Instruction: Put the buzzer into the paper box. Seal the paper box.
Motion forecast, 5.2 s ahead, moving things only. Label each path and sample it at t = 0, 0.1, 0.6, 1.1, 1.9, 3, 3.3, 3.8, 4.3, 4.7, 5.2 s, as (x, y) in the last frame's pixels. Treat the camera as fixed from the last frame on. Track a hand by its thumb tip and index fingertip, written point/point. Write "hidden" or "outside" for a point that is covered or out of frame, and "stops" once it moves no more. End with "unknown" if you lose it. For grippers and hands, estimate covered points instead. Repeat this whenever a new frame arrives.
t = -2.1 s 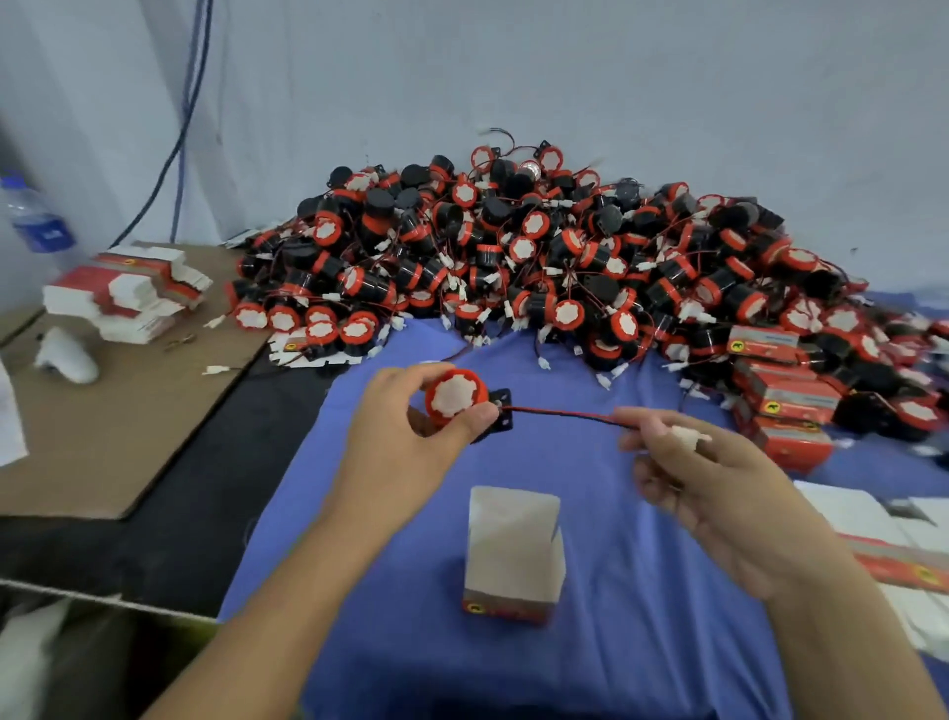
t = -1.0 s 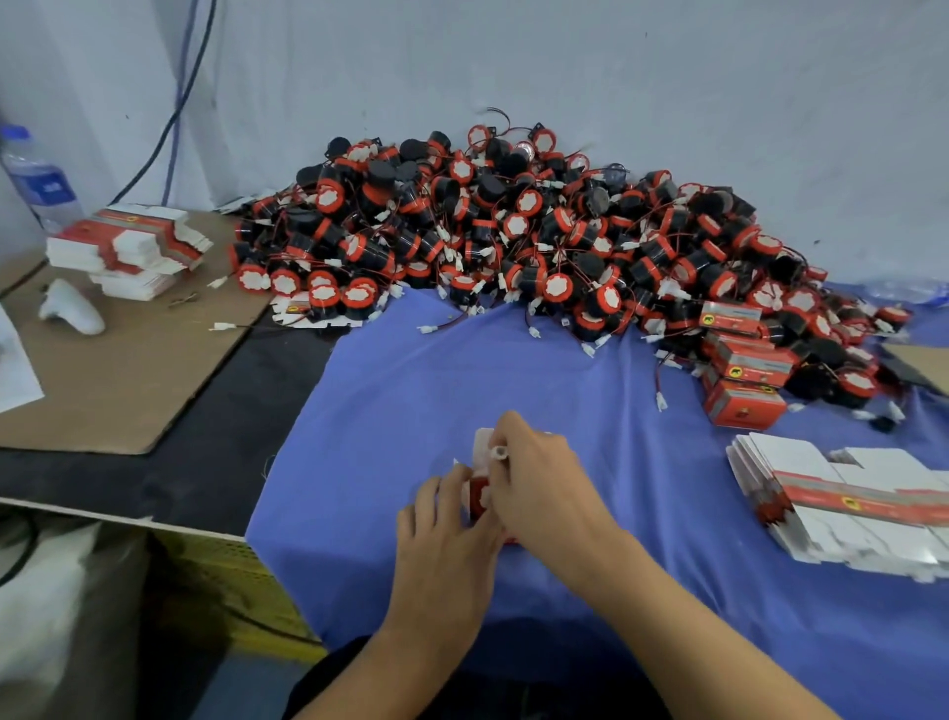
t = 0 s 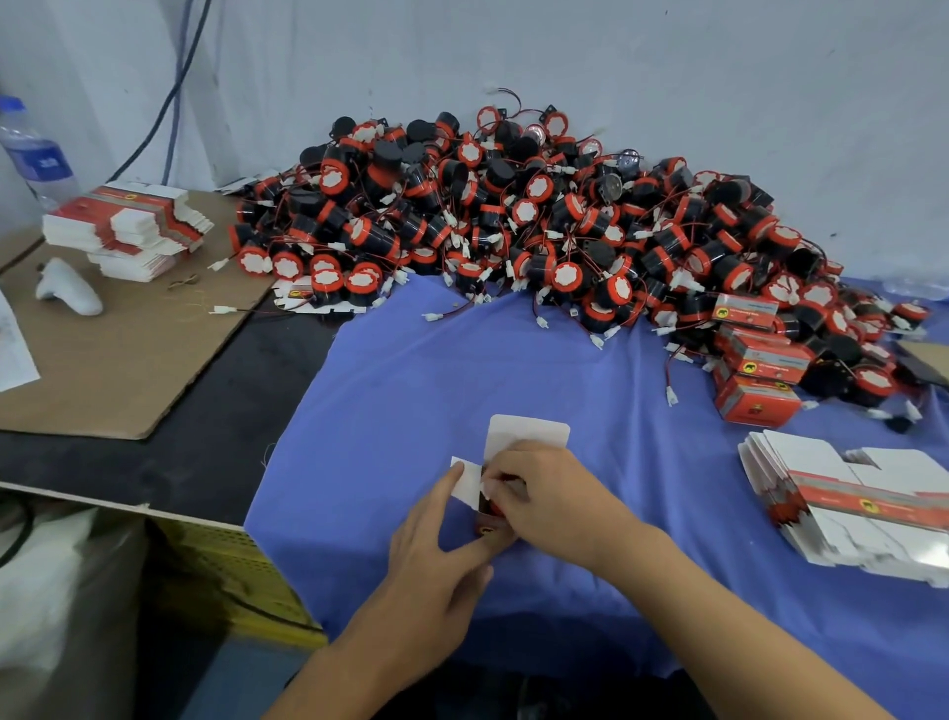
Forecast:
red paper box: (509, 497) (510, 496) (511, 493) (513, 490) (538, 500) (532, 508) (532, 510) (528, 508) (555, 492) (763, 341) (778, 323)
left hand: (482, 562)/(524, 520) (479, 561)/(525, 525) (481, 556)/(513, 542) (489, 540)/(483, 497) (514, 519)/(518, 467) (515, 502)/(524, 472) (516, 511)/(525, 477) (501, 525)/(516, 484) (524, 515)/(524, 476) (726, 368)/(734, 319) (753, 346)/(764, 300)
right hand: (500, 477)/(499, 500) (504, 475)/(505, 496) (490, 469)/(507, 494) (491, 490)/(498, 513) (565, 486)/(561, 451) (550, 513)/(543, 475) (558, 509)/(546, 478) (556, 541)/(543, 489) (577, 535)/(591, 466) (766, 384)/(793, 316) (778, 354)/(814, 302)

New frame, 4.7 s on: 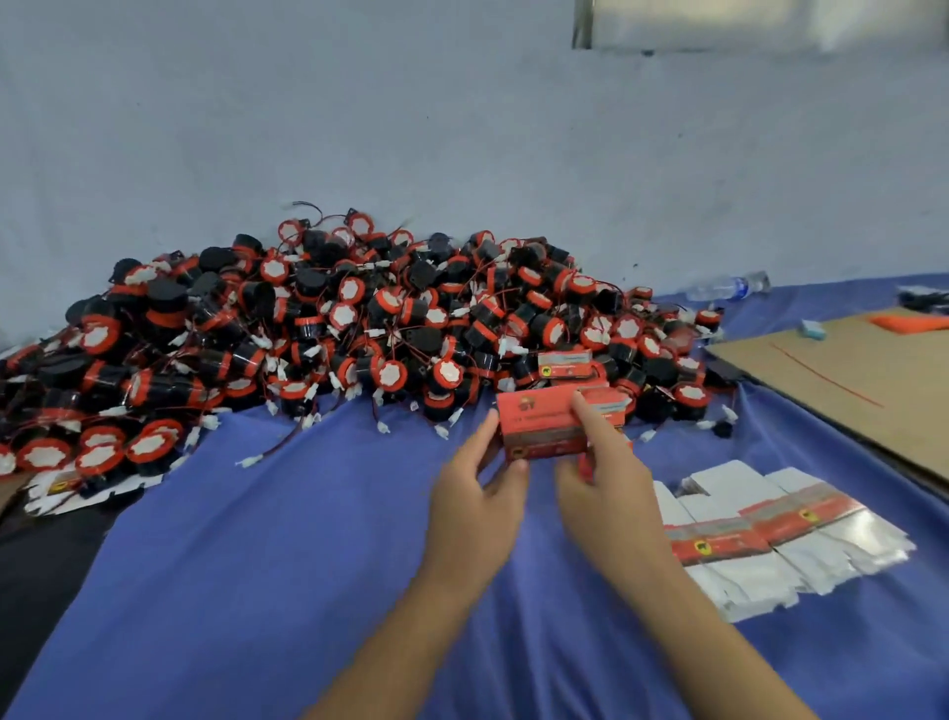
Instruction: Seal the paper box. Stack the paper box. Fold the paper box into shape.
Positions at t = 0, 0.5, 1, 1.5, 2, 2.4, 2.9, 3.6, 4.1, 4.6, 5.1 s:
red paper box: (543, 422) (588, 374) stops
red paper box: (703, 543) (703, 543) (703, 543) (686, 543) (666, 524) (452, 527) (250, 699) outside outside outside outside
left hand: (519, 460)/(514, 405) (573, 402)/(571, 354) (595, 441)/(601, 421) (676, 586)/(648, 563) (630, 552)/(638, 511) (439, 602)/(451, 553) outside/(239, 606) outside/(205, 663) outside/(216, 679) outside/(238, 702) outside/(221, 672)
right hand: (564, 462)/(563, 389) (598, 402)/(612, 345) (720, 460)/(705, 410) (705, 573)/(693, 554) (654, 510)/(669, 466) (409, 539)/(448, 465) (243, 597)/(259, 590) (301, 643)/(283, 649) outside/(262, 719) (343, 710)/(280, 711) outside/(268, 701)

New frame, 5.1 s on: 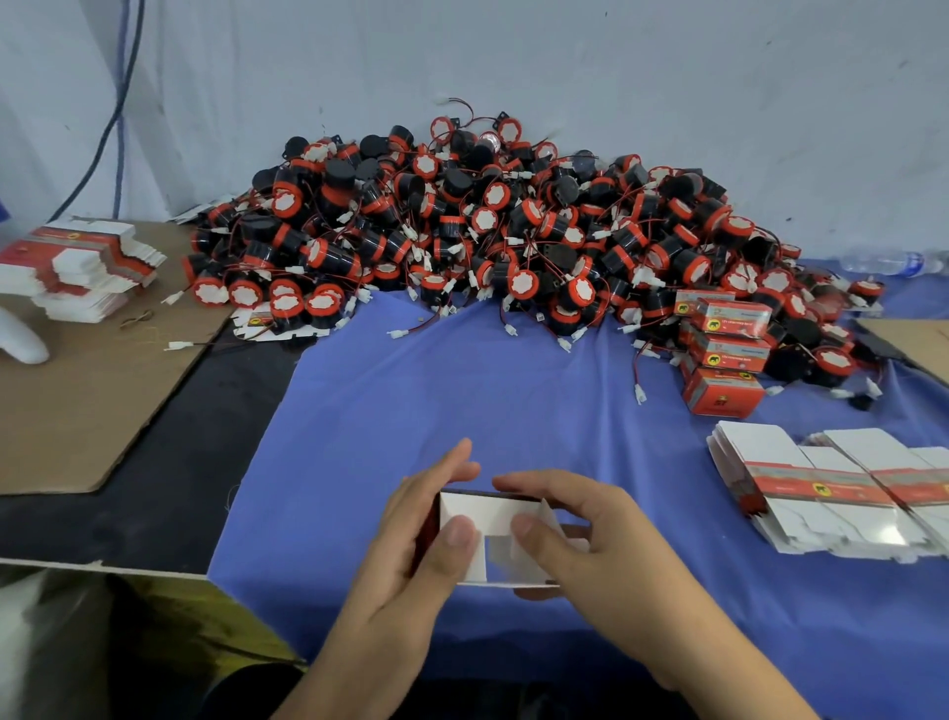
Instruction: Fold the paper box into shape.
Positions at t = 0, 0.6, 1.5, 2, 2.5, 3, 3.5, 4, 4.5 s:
red paper box: (492, 539) (469, 545) (458, 544) (481, 542) (480, 526) (493, 525) (490, 524) (488, 503) (487, 492)
left hand: (472, 508)/(481, 444) (461, 531)/(477, 490) (450, 521)/(464, 492) (476, 538)/(485, 469) (473, 515)/(490, 475) (467, 513)/(476, 483) (537, 553)/(490, 457) (492, 559)/(464, 460) (482, 529)/(467, 465)
right hand: (519, 511)/(492, 480) (519, 537)/(519, 480) (500, 575)/(487, 523) (493, 556)/(511, 499) (487, 534)/(546, 458) (489, 552)/(576, 471) (469, 571)/(547, 443) (471, 572)/(520, 439) (510, 536)/(511, 505)

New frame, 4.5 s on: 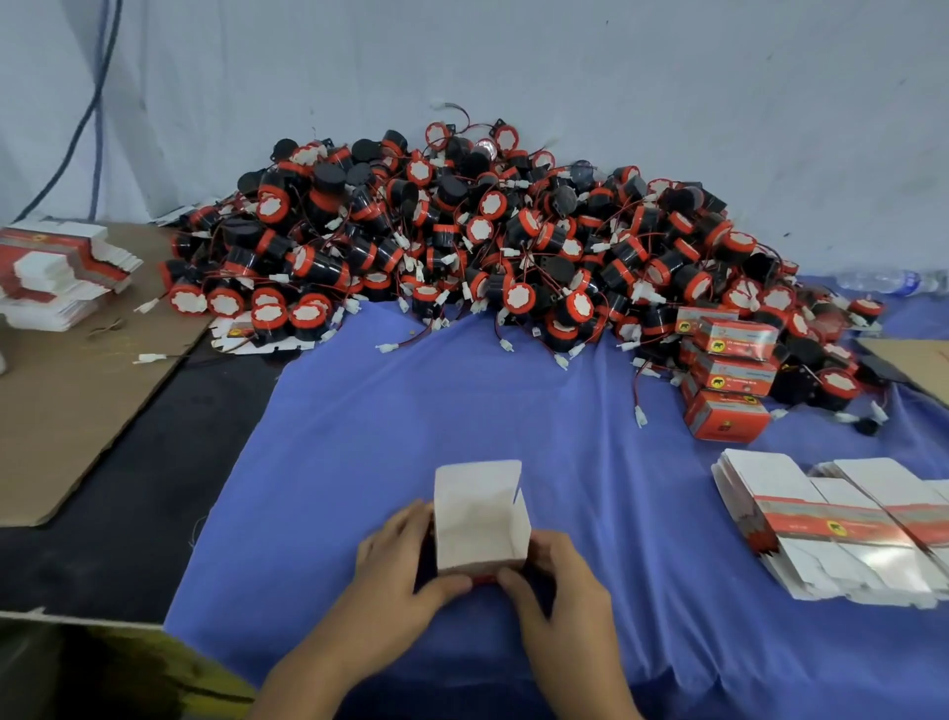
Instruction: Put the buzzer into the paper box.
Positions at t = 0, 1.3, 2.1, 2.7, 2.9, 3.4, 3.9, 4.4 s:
red paper box: (480, 534) hidden (483, 539) (483, 539) (482, 539) (462, 524) (461, 532) (461, 535)
red and black buzzer: (517, 297) (506, 294) (462, 425) (484, 535) (473, 528) hidden hidden hidden
left hand: (474, 574)/(458, 499) (533, 316)/(514, 291) (481, 467)/(474, 414) (470, 578)/(491, 554) (469, 584)/(507, 542) (464, 593)/(481, 527) (419, 580)/(427, 551) (426, 541)/(438, 522)
right hand: (505, 580)/(506, 547) (523, 329)/(514, 298) (569, 328)/(564, 331) (525, 466)/(524, 473) (495, 479)/(496, 488) (445, 531)/(452, 531) (446, 542)/(446, 529) (446, 543)/(463, 558)

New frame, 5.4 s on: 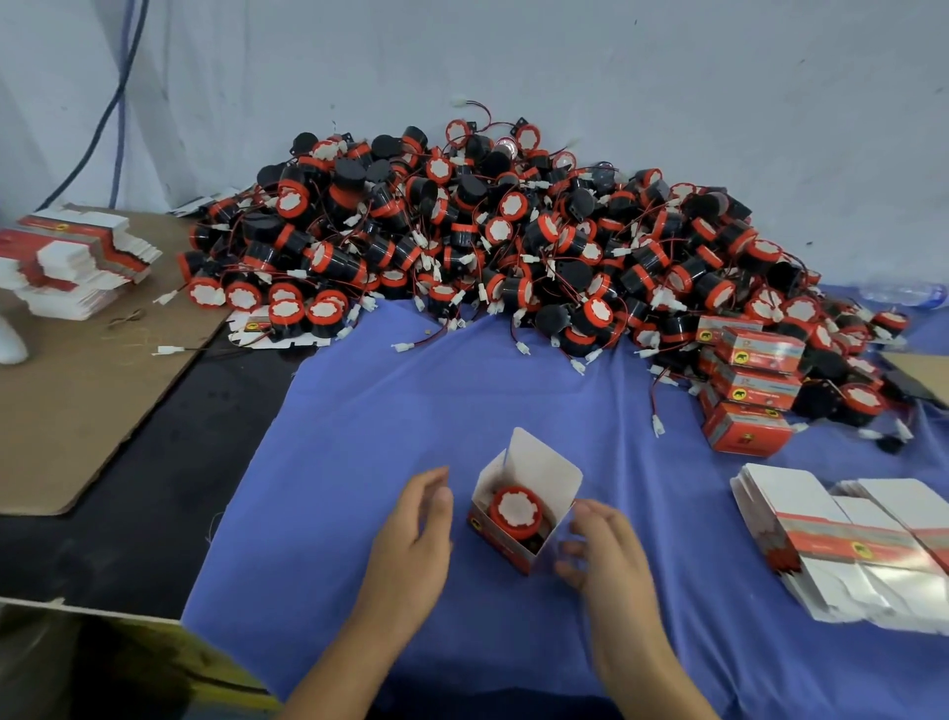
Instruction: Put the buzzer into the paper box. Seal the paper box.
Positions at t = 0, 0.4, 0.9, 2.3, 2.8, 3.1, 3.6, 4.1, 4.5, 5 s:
red paper box: (520, 509) (501, 538) (504, 554) (497, 568) (494, 568) (491, 567) (493, 577) (492, 583) (499, 580) (507, 573)
red and black buzzer: (516, 511) (501, 556) hidden hidden hidden hidden hidden hidden hidden hidden
left hand: (444, 488)/(461, 478) (486, 517)/(477, 483) (494, 574)/(491, 513) (485, 532)/(489, 518) (499, 627)/(490, 521) (480, 604)/(475, 504) (472, 610)/(475, 512) (483, 571)/(493, 518) (477, 589)/(489, 531) (449, 592)/(478, 535)
right hand: (577, 511)/(566, 505) (511, 524)/(531, 489) (530, 566)/(524, 523) (523, 544)/(505, 518) (511, 585)/(498, 531) (526, 569)/(495, 526) (500, 582)/(487, 517) (509, 578)/(487, 530) (517, 596)/(495, 534) (520, 598)/(508, 536)

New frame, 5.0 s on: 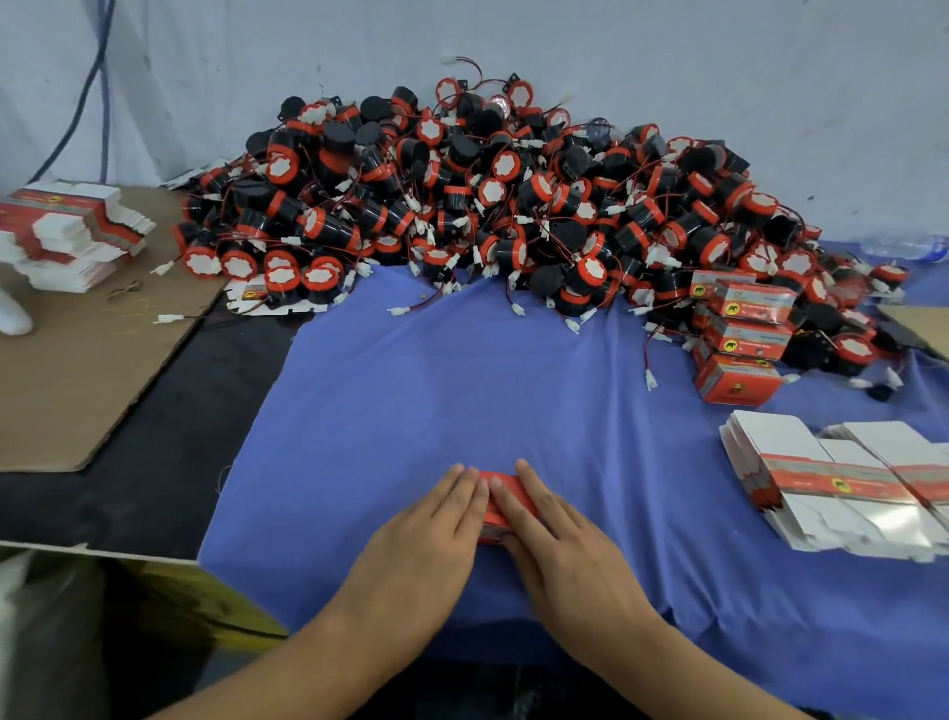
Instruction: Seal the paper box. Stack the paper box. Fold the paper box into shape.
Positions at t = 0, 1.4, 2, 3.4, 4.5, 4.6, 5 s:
red paper box: (498, 508) (698, 384) (671, 334) stops
red paper box: (832, 480) (832, 480) (832, 480) (825, 455) (502, 449) (500, 455) (508, 491)
left hand: (444, 528)/(473, 479) (666, 403)/(687, 399) (647, 351)/(657, 329) (812, 477)/(811, 446) (508, 500)/(458, 385) (497, 499)/(455, 390) (508, 545)/(474, 428)
right hand: (512, 534)/(501, 479) (680, 399)/(737, 371) (654, 357)/(659, 345) (869, 480)/(870, 429) (542, 398)/(485, 451) (540, 408)/(491, 435) (585, 487)/(531, 432)

